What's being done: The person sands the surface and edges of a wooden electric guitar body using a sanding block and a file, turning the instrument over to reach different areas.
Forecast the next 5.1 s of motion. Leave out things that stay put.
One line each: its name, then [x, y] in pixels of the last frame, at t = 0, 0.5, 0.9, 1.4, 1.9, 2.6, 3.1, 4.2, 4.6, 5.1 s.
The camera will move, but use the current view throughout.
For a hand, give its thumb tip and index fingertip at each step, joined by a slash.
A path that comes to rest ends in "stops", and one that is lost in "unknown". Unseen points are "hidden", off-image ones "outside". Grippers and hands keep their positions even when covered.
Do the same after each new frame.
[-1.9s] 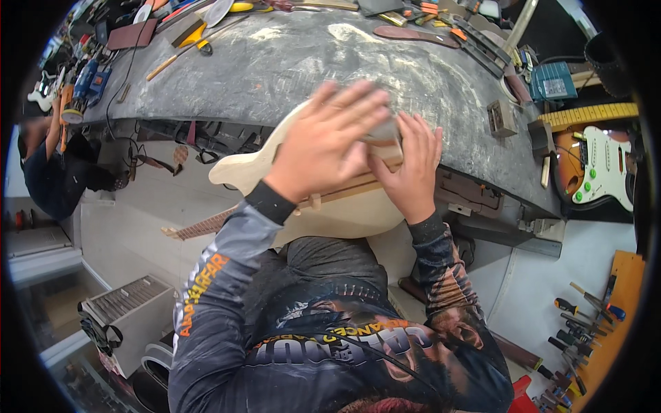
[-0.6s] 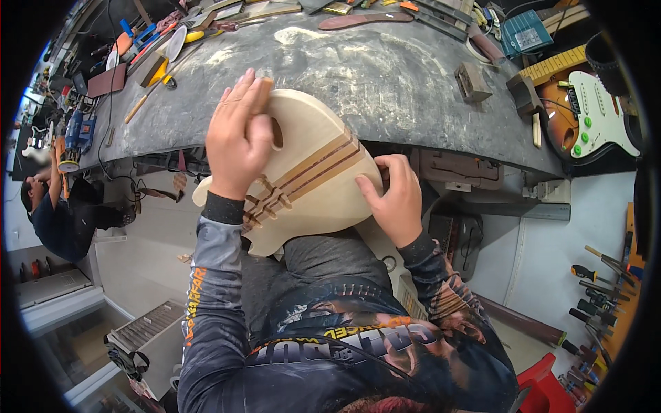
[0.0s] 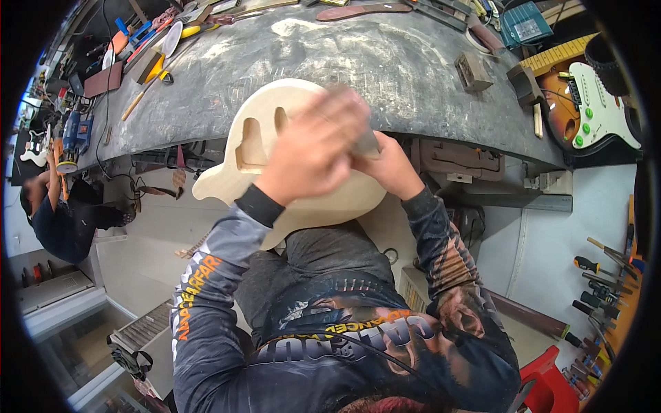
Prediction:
unfinished wooden electric guitar: [307, 202] [300, 170] [300, 170] [270, 160] [295, 177] [300, 176] [301, 195] [305, 172] [292, 170] [297, 178]
flat wooden sanding block: [362, 136] [305, 106] [292, 93] [349, 127] [321, 107] [281, 82] [341, 105] [275, 91] [254, 88] [291, 89]
left hand: [330, 143]/[356, 111] [292, 127]/[328, 92] [286, 116]/[315, 86] [333, 154]/[364, 129] [286, 115]/[298, 84] [278, 109]/[271, 77] [323, 107]/[329, 63] [302, 110]/[300, 76] [258, 104]/[261, 69] [287, 114]/[296, 73]
right hand: [345, 164]/[348, 140] [357, 142]/[348, 143] [364, 142]/[346, 143] [367, 144]/[354, 137] [371, 141]/[355, 138] [374, 139]/[358, 135] [377, 138]/[361, 136] [366, 139]/[353, 136] stops

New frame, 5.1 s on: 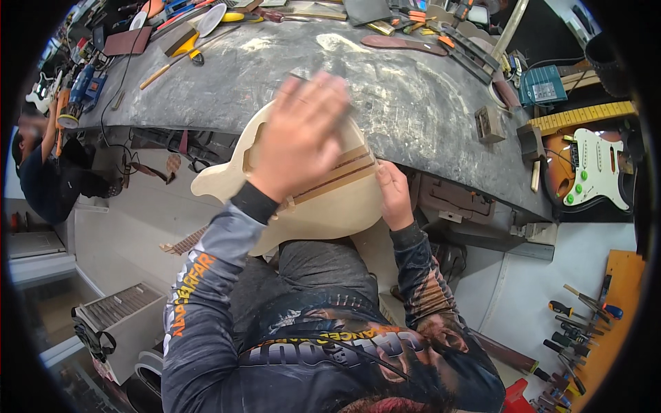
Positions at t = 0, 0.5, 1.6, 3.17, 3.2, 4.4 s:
unfinished wooden electric guitar: [308, 191] [307, 205] [311, 187] [251, 222] [246, 227] [209, 261]
flat wooden sanding block: [330, 105] [367, 159] [315, 113] [122, 210] [121, 215] [162, 226]
left hand: [320, 128]/[340, 91] [341, 161]/[379, 133] [299, 137]/[315, 91] [131, 225]/[103, 195] [132, 229]/[103, 199] [184, 246]/[171, 215]
right hand: [380, 167]/[364, 160] [382, 166]/[365, 160] [386, 167]/[369, 160] [323, 168]/[328, 138] [314, 174]/[317, 140] [245, 239]/[240, 213]

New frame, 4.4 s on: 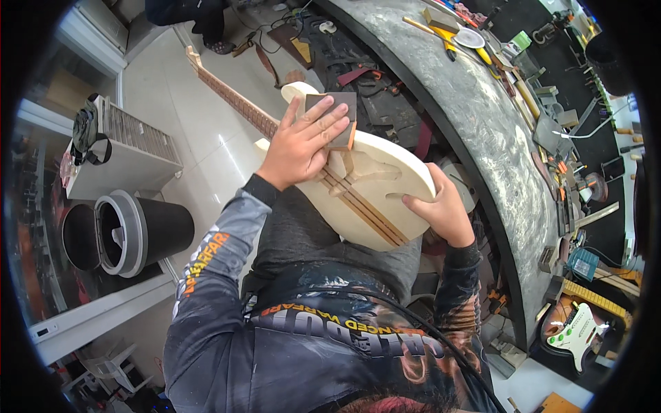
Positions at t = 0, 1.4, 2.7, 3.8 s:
unfinished wooden electric guitar: [343, 184] [349, 183] [357, 211] [347, 182]
flat wooden sanding block: [333, 119] [347, 122] [393, 150] [332, 106]
left hand: [328, 151]/[357, 121] [343, 156]/[370, 131] [358, 176]/[395, 152] [320, 137]/[349, 111]

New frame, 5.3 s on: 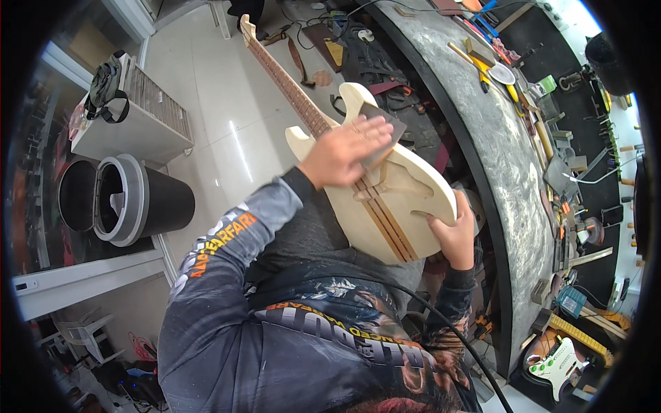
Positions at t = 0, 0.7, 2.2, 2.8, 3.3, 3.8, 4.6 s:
unfinished wooden electric guitar: [372, 192] [367, 192] [393, 200] [367, 186] [369, 186] [369, 192] [365, 194]
flat wooden sanding block: [379, 132] [352, 95] [394, 157] [321, 115] [303, 101] [280, 101] [353, 104]
left hand: [350, 141]/[381, 116] [333, 111]/[355, 85] [381, 192]/[412, 159] [301, 122]/[313, 105] [272, 94]/[293, 78] [258, 111]/[254, 84] [336, 124]/[356, 111]
right hand: [431, 216]/[438, 195] [425, 220]/[434, 199] [424, 219]/[434, 200] [427, 222]/[435, 200] [429, 209]/[436, 201] [420, 234]/[439, 216] [417, 196]/[436, 204]

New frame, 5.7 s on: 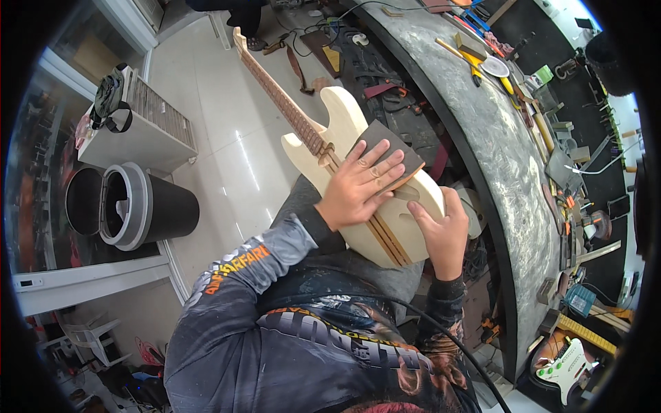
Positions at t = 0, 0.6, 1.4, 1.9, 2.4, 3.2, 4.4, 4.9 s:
unfinished wooden electric guitar: [378, 219] [373, 206] [369, 198] [363, 203] [357, 190] [349, 176] stops
flat wooden sanding block: [388, 156] [370, 148] [369, 141] [363, 137] [341, 103] [405, 163] stops
left hand: [384, 188]/[396, 159] [377, 187]/[395, 161] [368, 169]/[386, 147] [374, 166]/[385, 150] [344, 122]/[352, 105] [419, 192]/[429, 169] [415, 194]/[431, 166] [412, 192]/[430, 163]
right hand: [412, 203]/[431, 194] [411, 210]/[431, 193] [416, 209]/[432, 195] [410, 209]/[428, 198] [409, 208]/[427, 197] [424, 200]/[435, 193] [444, 191]/[439, 188] [434, 193]/[437, 188]

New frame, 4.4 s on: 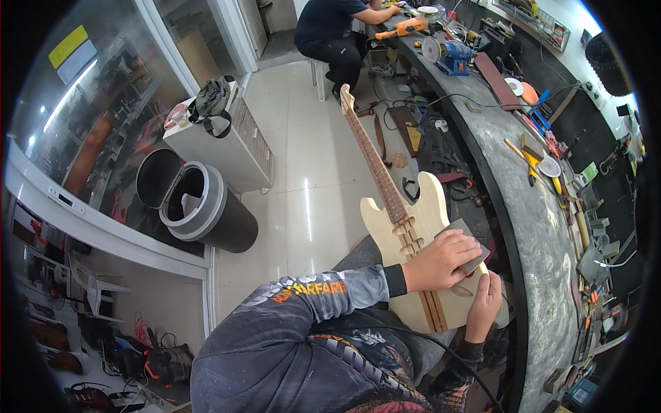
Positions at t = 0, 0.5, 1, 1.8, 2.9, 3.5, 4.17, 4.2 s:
unfinished wooden electric guitar: [413, 246] [413, 245] [414, 245] [415, 243] [412, 250] [404, 242] [406, 258] [407, 258]
flat wooden sanding block: [464, 246] [463, 245] [463, 245] [462, 241] [443, 155] [437, 167] [421, 169] [422, 170]
left hand: [462, 273]/[481, 251] [460, 271]/[480, 248] [460, 270]/[480, 248] [458, 269]/[478, 248] [442, 151]/[437, 151] [435, 168]/[428, 166] [422, 165]/[419, 162] [421, 165]/[418, 162]

